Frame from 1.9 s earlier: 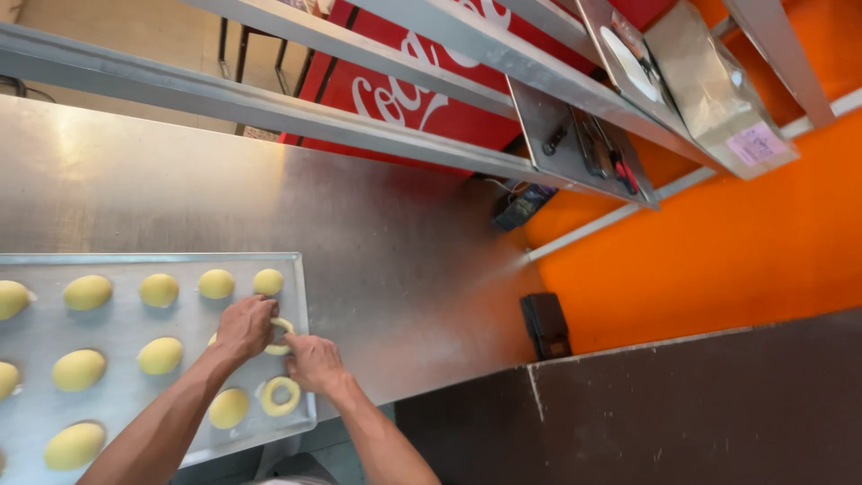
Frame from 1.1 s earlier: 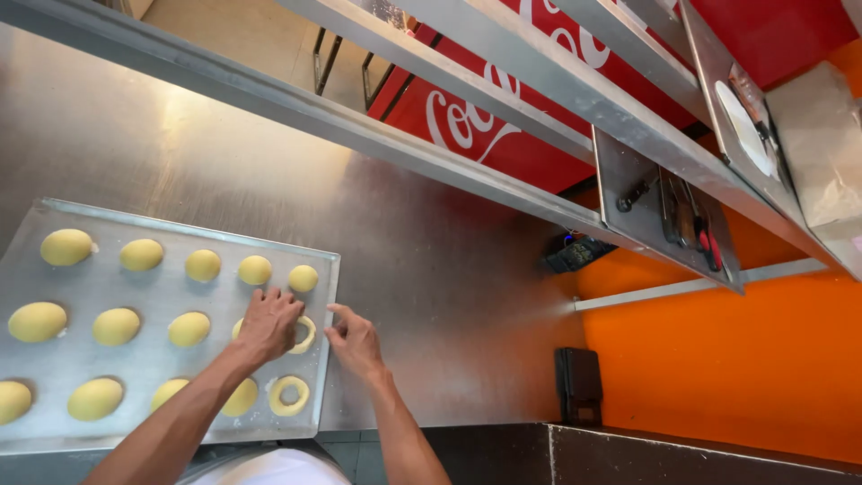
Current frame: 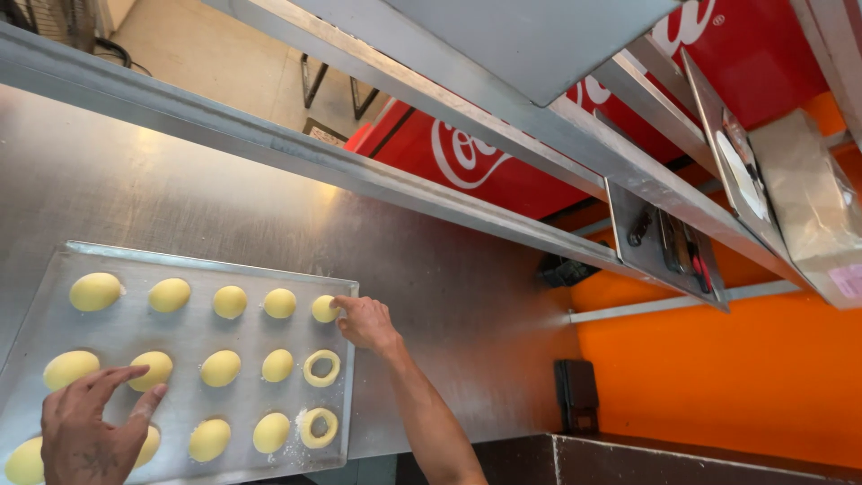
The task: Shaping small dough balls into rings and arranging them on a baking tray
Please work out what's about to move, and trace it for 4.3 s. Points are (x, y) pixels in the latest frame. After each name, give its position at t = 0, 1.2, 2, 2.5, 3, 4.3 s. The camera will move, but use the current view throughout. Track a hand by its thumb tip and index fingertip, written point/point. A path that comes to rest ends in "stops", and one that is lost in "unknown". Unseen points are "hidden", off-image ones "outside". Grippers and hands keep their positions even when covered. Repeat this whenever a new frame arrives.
pale yellow dough piece: (325, 309) (319, 304) (320, 321) (327, 309) (321, 301) (349, 347)
left hand: (158, 390)/(138, 368) (253, 469)/(237, 446) outside/(229, 483) outside outside (335, 363)/(344, 344)
right hand: (345, 322)/(333, 307) (351, 341)/(323, 312) (351, 363)/(327, 336) (321, 336)/(339, 331) (319, 327)/(315, 328) (348, 353)/(350, 347)

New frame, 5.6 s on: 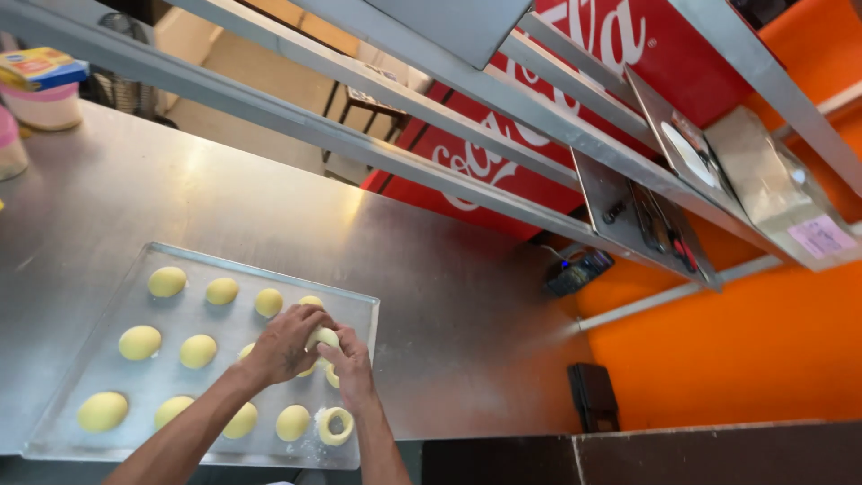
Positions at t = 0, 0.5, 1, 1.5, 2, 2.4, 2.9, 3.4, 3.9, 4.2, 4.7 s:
pale yellow dough piece: (323, 339) (339, 330) (357, 350) (362, 380) (294, 380) (300, 366) (309, 390) (257, 394) (286, 389) (285, 396) (206, 418)
left hand: (320, 348)/(329, 329) (328, 329)/(337, 324) (349, 355)/(352, 335) (354, 376)/(355, 366) (276, 386)/(297, 374) (291, 370)/(297, 360) (293, 385)/(299, 330) (276, 376)/(256, 295) (289, 408)/(261, 327) (298, 423)/(260, 339) (231, 390)/(212, 293)
right hand: (321, 346)/(326, 341) (327, 342)/(336, 318) (351, 360)/(350, 346) (373, 396)/(351, 380) (292, 373)/(292, 393) (296, 381)/(295, 373) (308, 445)/(290, 380) outside/(233, 417) (308, 418)/(272, 373) (308, 421)/(273, 367) outside

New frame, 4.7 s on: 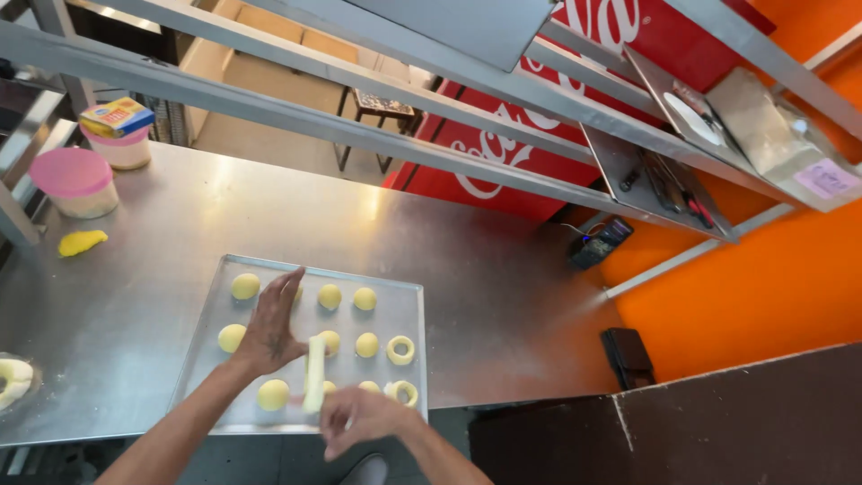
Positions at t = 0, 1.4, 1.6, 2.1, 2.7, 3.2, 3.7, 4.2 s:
pale yellow dough piece: (314, 373) (405, 338) (411, 334) (407, 263) (406, 290) stops
left hand: (327, 351)/(302, 270) (399, 358)/(370, 291) (419, 311)/(401, 266) (414, 279)/(424, 269) (400, 282)/(408, 283) (410, 303)/(406, 287) (396, 297)/(405, 286) (390, 292)/(398, 293)
right hand: (329, 456)/(329, 438) (437, 361)/(432, 345) (444, 391)/(431, 388) (480, 389)/(491, 383) (495, 355)/(496, 346) (496, 369)/(497, 361) (455, 395)/(458, 385) (482, 385)/(481, 376)

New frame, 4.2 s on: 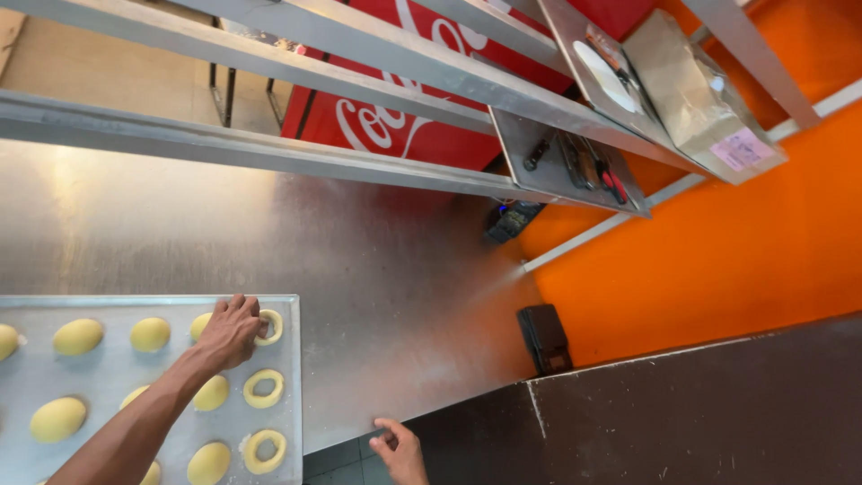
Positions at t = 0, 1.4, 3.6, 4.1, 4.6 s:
pale yellow dough piece: (265, 327) (262, 326) hidden (243, 327) (243, 327)
left hand: (245, 338)/(258, 337) (258, 327)/(256, 318) unknown
right hand: (373, 439)/(374, 424) (263, 329)/(269, 324) (198, 344)/(184, 329) (175, 357)/(169, 331) (126, 353)/(170, 336)

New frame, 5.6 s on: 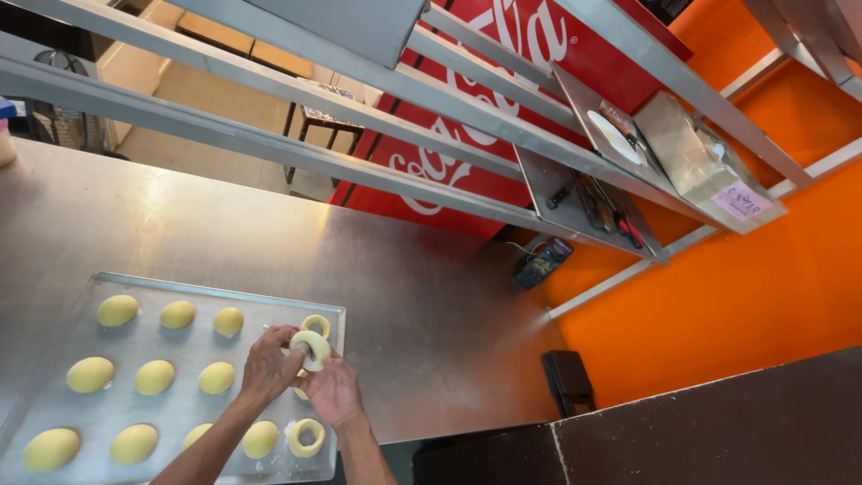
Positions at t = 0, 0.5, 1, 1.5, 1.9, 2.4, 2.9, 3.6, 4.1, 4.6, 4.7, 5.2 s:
pale yellow dough piece: (310, 350) (303, 367) (312, 356) (309, 361) (303, 366) (297, 345) (293, 364) (338, 354) (323, 362) (296, 368) (295, 367) (313, 364)
left hand: (302, 346)/(303, 337) (290, 367)/(296, 362) (304, 359)/(309, 338) (304, 361)/(314, 342) (292, 363)/(317, 335) (282, 343)/(296, 325) (277, 357)/(287, 348) (315, 350)/(330, 341) (305, 356)/(310, 347) (254, 321)/(267, 322) (271, 354)/(289, 348) (307, 370)/(310, 358)
right hand: (323, 359)/(309, 338) (307, 384)/(299, 371) (313, 361)/(311, 349) (315, 369)/(314, 360) (287, 379)/(285, 366) (302, 367)/(296, 355) (305, 376)/(299, 369) (360, 348)/(342, 363) (343, 355)/(328, 358) (317, 366)/(290, 375) (318, 365)/(294, 381) (327, 363)/(314, 366)

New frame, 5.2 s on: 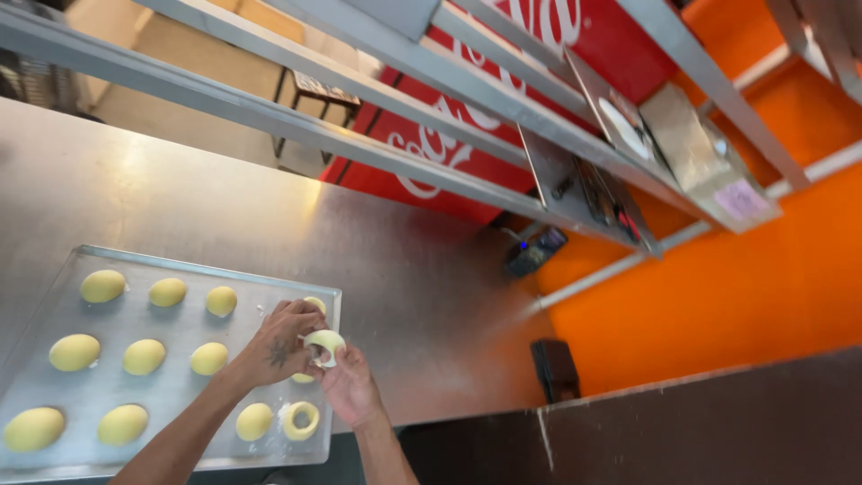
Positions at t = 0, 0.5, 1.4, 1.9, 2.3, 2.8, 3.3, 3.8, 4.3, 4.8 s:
pale yellow dough piece: (323, 348) (295, 350) (308, 348) (332, 372) (309, 380) (300, 377) (317, 378) (308, 357) (251, 372) (250, 364)
left hand: (316, 353)/(319, 341) (279, 350)/(291, 340) (297, 356)/(311, 346) (315, 375)/(322, 349) (300, 369)/(308, 365) (282, 370)/(288, 367) (304, 382)/(322, 362) (291, 363)/(320, 305) (265, 349)/(245, 275) (261, 387)/(232, 303)
right hand: (338, 347)/(325, 349) (293, 366)/(285, 355) (314, 354)/(304, 360) (343, 368)/(322, 353) (320, 378)/(309, 383) (301, 382)/(287, 369) (328, 370)/(308, 369) (294, 412)/(291, 363) (266, 455)/(269, 432) (268, 384)/(237, 334)

